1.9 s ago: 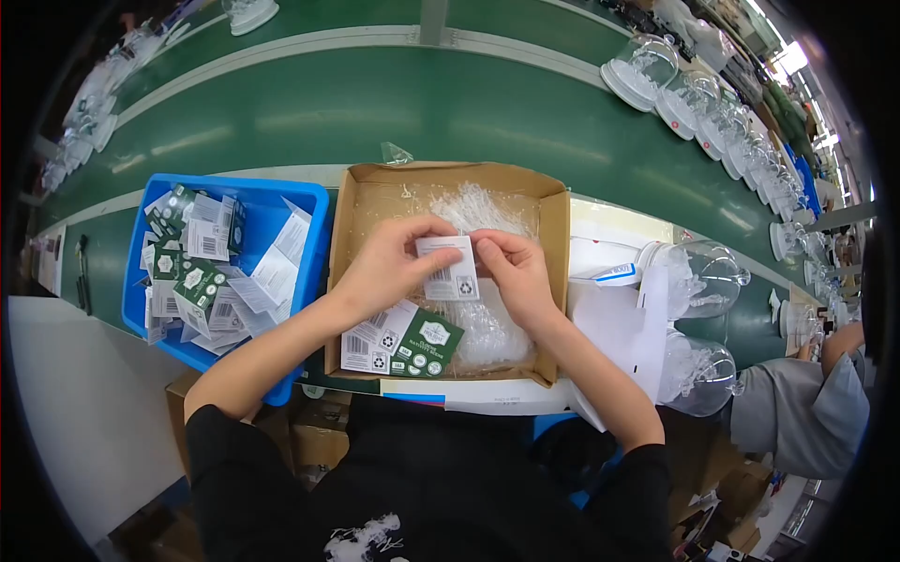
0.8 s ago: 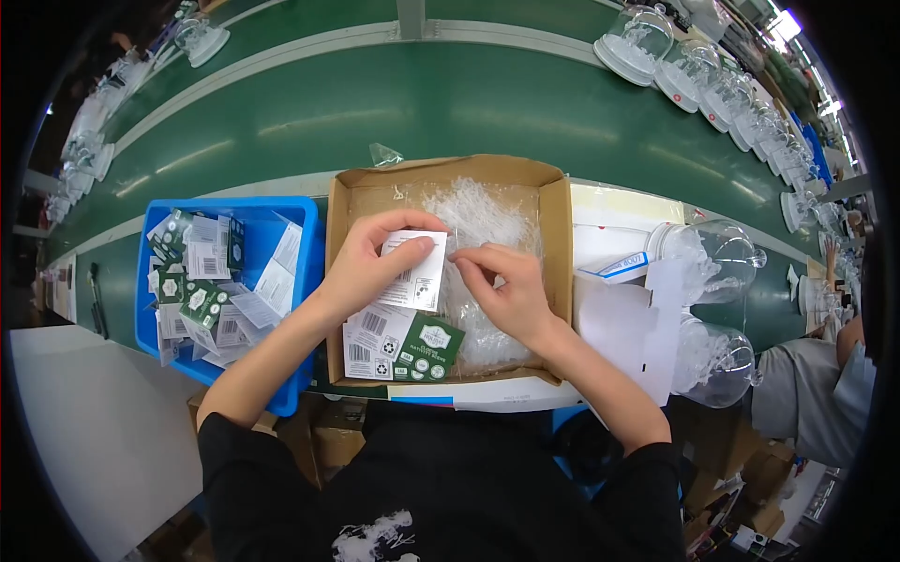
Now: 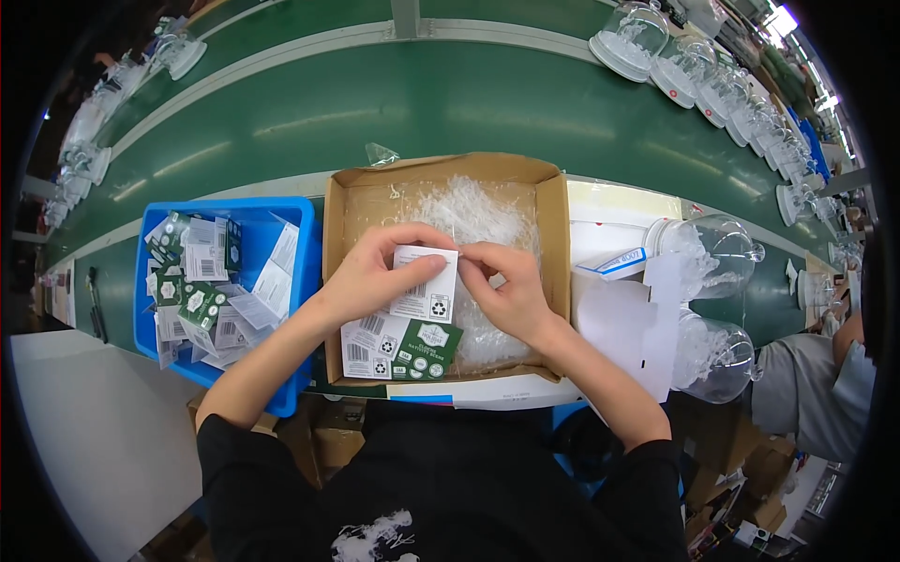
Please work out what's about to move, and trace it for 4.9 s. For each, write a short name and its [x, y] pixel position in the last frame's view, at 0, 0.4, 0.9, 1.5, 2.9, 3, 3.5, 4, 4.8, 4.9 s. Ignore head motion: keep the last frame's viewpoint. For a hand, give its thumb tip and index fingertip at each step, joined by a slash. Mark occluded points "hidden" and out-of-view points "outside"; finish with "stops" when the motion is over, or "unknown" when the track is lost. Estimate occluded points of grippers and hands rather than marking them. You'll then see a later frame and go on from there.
green and white folded hang tag: [422, 284] [421, 284] [422, 287] [426, 280] [408, 302] [419, 301] [426, 293] [434, 274] [443, 267] [445, 266]
left hand: [440, 263]/[451, 252] [438, 263]/[451, 252] [439, 266]/[448, 251] [438, 268]/[434, 254] [393, 260]/[392, 263] [398, 261]/[392, 263] [406, 275]/[403, 274] [412, 252]/[415, 247] [425, 266]/[428, 259] [425, 266]/[428, 258]
right hand: [458, 267]/[453, 256] [459, 266]/[455, 259] [461, 270]/[455, 258] [460, 269]/[455, 257] [432, 278]/[432, 272] [434, 269]/[430, 265] [433, 250]/[421, 245] [434, 261]/[426, 254] [442, 268]/[441, 262] [443, 269]/[442, 263]

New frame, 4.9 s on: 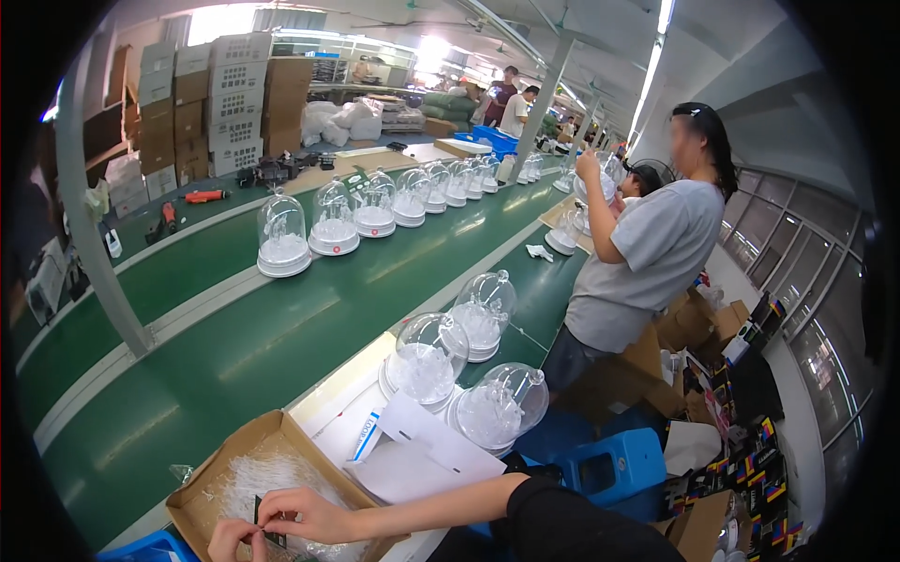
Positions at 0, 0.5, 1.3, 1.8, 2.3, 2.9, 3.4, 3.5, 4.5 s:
left hand: [258, 536]/[254, 530] [262, 537]/[256, 531] [263, 538]/[258, 533] [266, 537]/[260, 532] [265, 537]/[261, 533] [245, 530]/[240, 527] [126, 536]/[125, 544] [137, 540]/[126, 537] outside/[281, 561]

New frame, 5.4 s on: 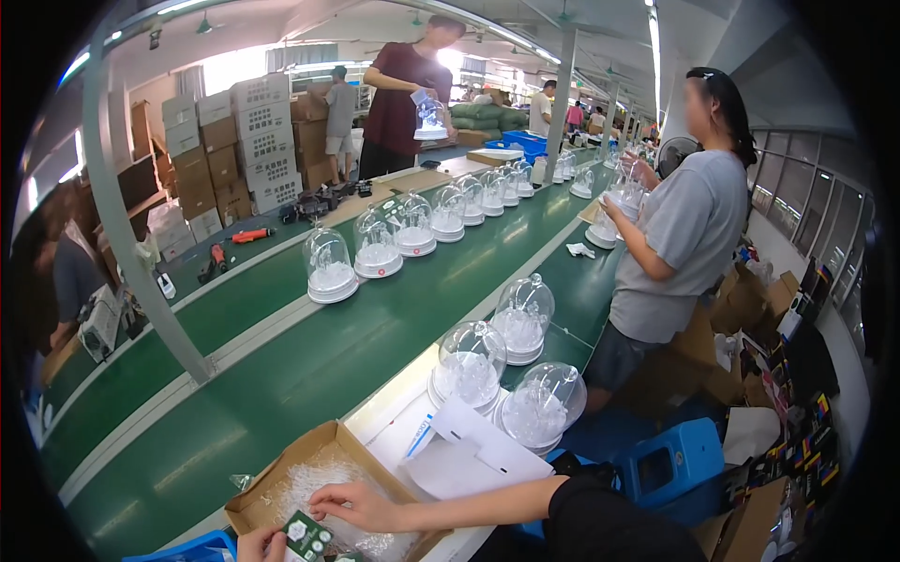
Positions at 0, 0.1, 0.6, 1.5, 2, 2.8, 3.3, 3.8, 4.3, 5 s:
green and white folded hang tag: [300, 540] [293, 534] [306, 527] [299, 530] [299, 527] [293, 537] [307, 540] [319, 540] [316, 540] [313, 531]
left hand: [282, 541]/[284, 533] [275, 541]/[275, 519] [303, 539]/[292, 519] [302, 533]/[290, 513] [301, 529]/[282, 508] [298, 531]/[298, 528] [307, 532]/[306, 530] [322, 538]/[321, 533] [320, 536]/[319, 531] [321, 530]/[317, 523]
right hand: [321, 507]/[313, 504] [324, 510]/[318, 507] [319, 514]/[317, 511] [318, 515]/[316, 515] [319, 525]/[319, 525] [327, 546]/[326, 543] [319, 517]/[316, 514] [317, 513]/[317, 514] [315, 516]/[319, 520] [328, 508]/[329, 506]

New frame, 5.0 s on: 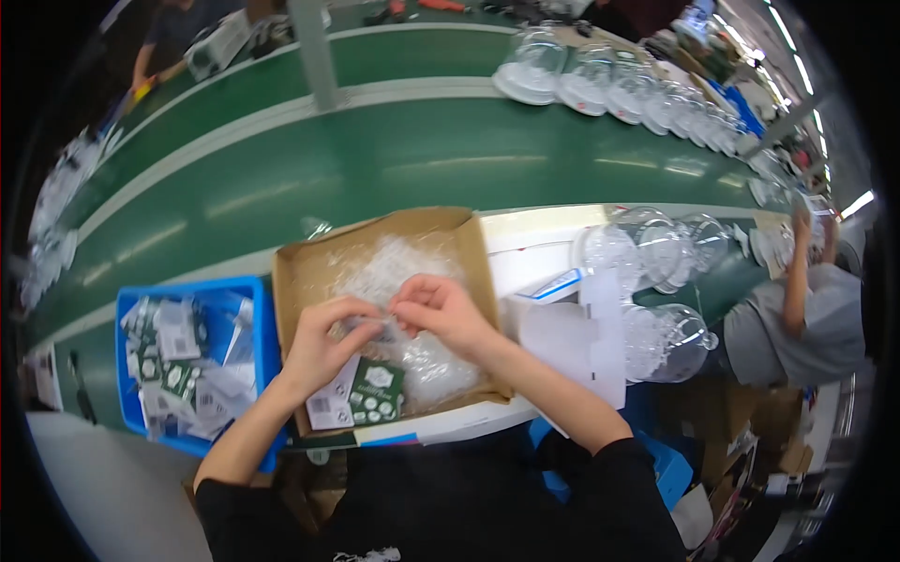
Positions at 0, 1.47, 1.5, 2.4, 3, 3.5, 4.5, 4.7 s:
clear plastic loop fastener: [390, 308] [387, 327] [387, 328] [355, 321] hidden hidden hidden hidden
left hand: [373, 328]/[373, 319] [375, 340]/[375, 327] [375, 340]/[375, 327] [360, 328]/[352, 318] [358, 329]/[356, 318] [359, 334]/[361, 328] [341, 323]/[338, 335] [340, 318]/[337, 330]
right hand: [397, 307]/[398, 305] [397, 313]/[398, 310] [397, 312]/[398, 308] [368, 323]/[372, 318] [368, 324]/[368, 327] [387, 284]/[375, 287] [373, 323]/[361, 325] [373, 318]/[361, 322]

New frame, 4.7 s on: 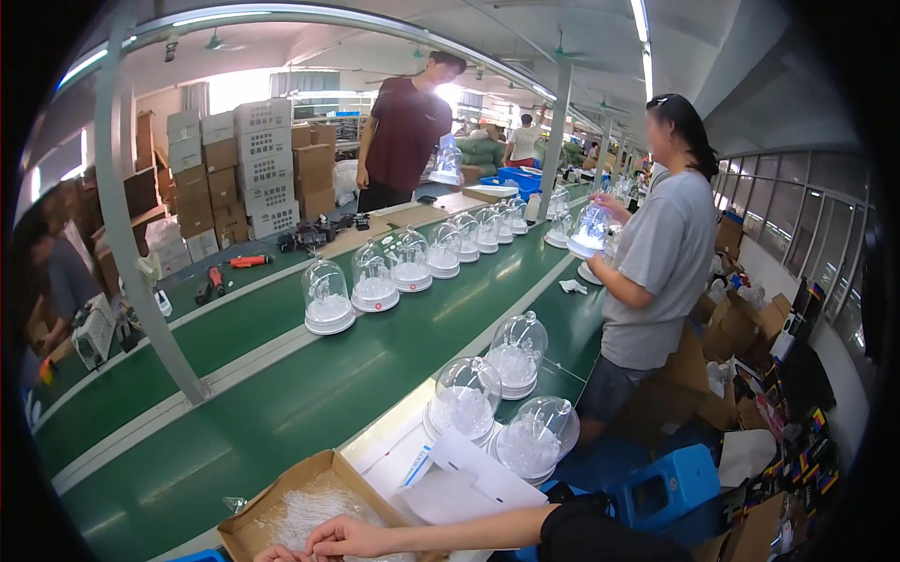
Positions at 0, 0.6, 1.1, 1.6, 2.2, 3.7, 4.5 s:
left hand: [290, 558]/outside [297, 551]/[292, 545] [304, 555]/[300, 548] [307, 558]/[301, 551] stops

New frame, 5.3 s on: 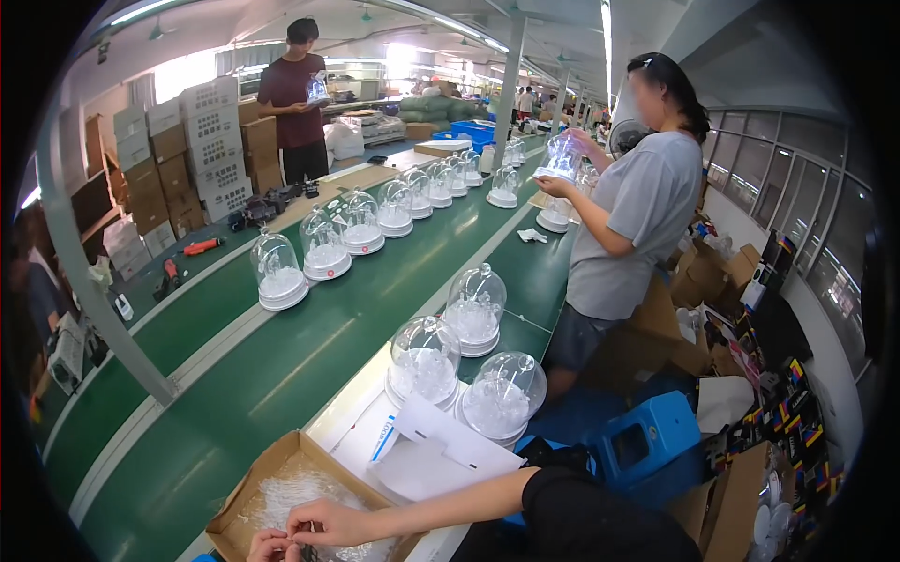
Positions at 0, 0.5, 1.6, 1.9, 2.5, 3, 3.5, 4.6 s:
left hand: [296, 546]/[291, 543] [294, 547]/[292, 545] [287, 547]/[285, 546] [274, 542]/[274, 542] [162, 561]/outside [228, 553]/[222, 546] outside outside/[291, 542]
right hand: [298, 540]/[296, 537] [301, 543]/[301, 539] [298, 544]/[296, 539] [296, 534]/[294, 531] [317, 529]/[303, 519] [318, 522]/[307, 514] [306, 516]/[303, 512] [309, 512]/[305, 513]

